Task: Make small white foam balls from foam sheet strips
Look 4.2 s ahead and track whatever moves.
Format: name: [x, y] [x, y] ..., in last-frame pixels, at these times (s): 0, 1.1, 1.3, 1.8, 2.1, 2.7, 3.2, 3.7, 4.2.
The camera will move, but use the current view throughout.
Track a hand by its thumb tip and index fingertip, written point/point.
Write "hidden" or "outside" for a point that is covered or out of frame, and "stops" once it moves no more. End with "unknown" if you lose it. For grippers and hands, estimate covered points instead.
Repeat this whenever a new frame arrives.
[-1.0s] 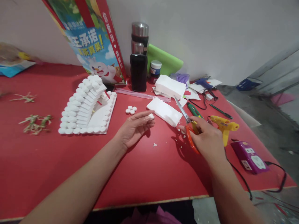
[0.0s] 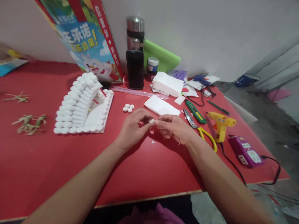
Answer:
small white foam ball: [152, 121] [155, 123] [156, 125] [155, 124] [145, 112] [135, 106] [123, 99] [134, 108] [134, 110]
left hand: [155, 123]/[154, 122] [157, 125]/[158, 123] [157, 127]/[159, 123] [158, 127]/[158, 124] [145, 115]/[144, 112] [135, 107]/[134, 106] [123, 99]/[122, 99] [134, 108]/[134, 106] [133, 112]/[134, 108]
right hand: [152, 120]/[154, 125] [157, 119]/[156, 124] [156, 122]/[159, 127] [155, 123]/[158, 126] [149, 134]/[147, 128] [142, 156]/[147, 129] [141, 142]/[151, 120] [135, 145]/[145, 123] [174, 134]/[177, 121]

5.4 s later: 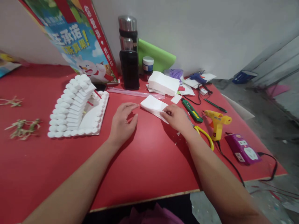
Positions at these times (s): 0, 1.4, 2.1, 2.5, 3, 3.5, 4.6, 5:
thin white foam sheet: [156, 107] hidden [153, 122] [157, 130] [159, 127] [156, 132] [158, 128] [156, 128]
left hand: [136, 114]/[140, 107] [138, 115]/[138, 105] [143, 115]/[140, 106] [147, 119]/[146, 114] [141, 117]/[144, 115] [143, 115]/[148, 121] [143, 121]/[146, 120] [142, 119]/[146, 119]

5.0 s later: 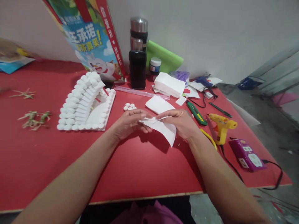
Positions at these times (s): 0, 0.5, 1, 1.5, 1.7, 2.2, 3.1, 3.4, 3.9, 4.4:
thin white foam sheet: [162, 127] [162, 132] [164, 127] [165, 131] [163, 136] [164, 135] [168, 136] [171, 144] [173, 139] [177, 141]
left hand: [148, 117]/[152, 118] [151, 125]/[151, 123] [149, 125]/[148, 124] [150, 126]/[148, 125] [153, 127]/[150, 127] [149, 123]/[151, 120] [152, 125]/[150, 125] [154, 128]/[153, 130] [154, 126]/[152, 122] [152, 124]/[151, 125]
right hand: [161, 122]/[158, 118] [160, 125]/[156, 122] [170, 120]/[167, 117] [168, 113]/[167, 112] [153, 125]/[154, 126] [154, 124]/[155, 124] [178, 102]/[176, 107] [148, 129]/[147, 131] [151, 126]/[156, 128] [154, 126]/[159, 127]

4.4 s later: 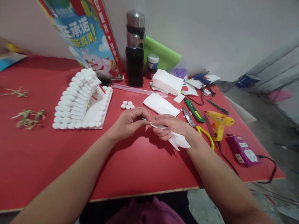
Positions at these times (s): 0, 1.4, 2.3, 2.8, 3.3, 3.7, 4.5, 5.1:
thin white foam sheet: [174, 138] [160, 123] [153, 123] [167, 136] [166, 136] [150, 122] [163, 139] [164, 135]
left hand: [149, 121]/[148, 123] [153, 120]/[149, 120] [152, 122]/[148, 126] [148, 120]/[150, 124] [145, 111]/[146, 119] [151, 121]/[147, 125] [148, 120]/[148, 125] [151, 118]/[151, 124]

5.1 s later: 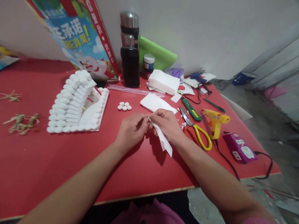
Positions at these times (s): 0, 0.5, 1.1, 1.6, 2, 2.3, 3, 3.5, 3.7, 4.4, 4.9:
left hand: [148, 119]/[149, 125] [149, 116]/[146, 116] [150, 116]/[150, 115] [148, 116]/[149, 117] [150, 116]/[149, 118] [148, 117]/[150, 119] [147, 116]/[151, 119] [145, 116]/[150, 117] stops

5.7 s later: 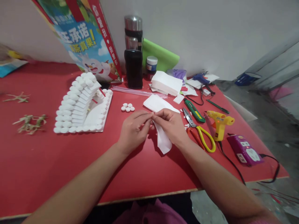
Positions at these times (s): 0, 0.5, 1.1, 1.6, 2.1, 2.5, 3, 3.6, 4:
right hand: [150, 117]/[153, 119] [150, 120]/[152, 122] [151, 121]/[154, 122] [156, 110]/[153, 116] [150, 119]/[153, 120] [149, 118]/[155, 120] [151, 115]/[154, 119] [150, 119]/[154, 122] [151, 121]/[154, 122]

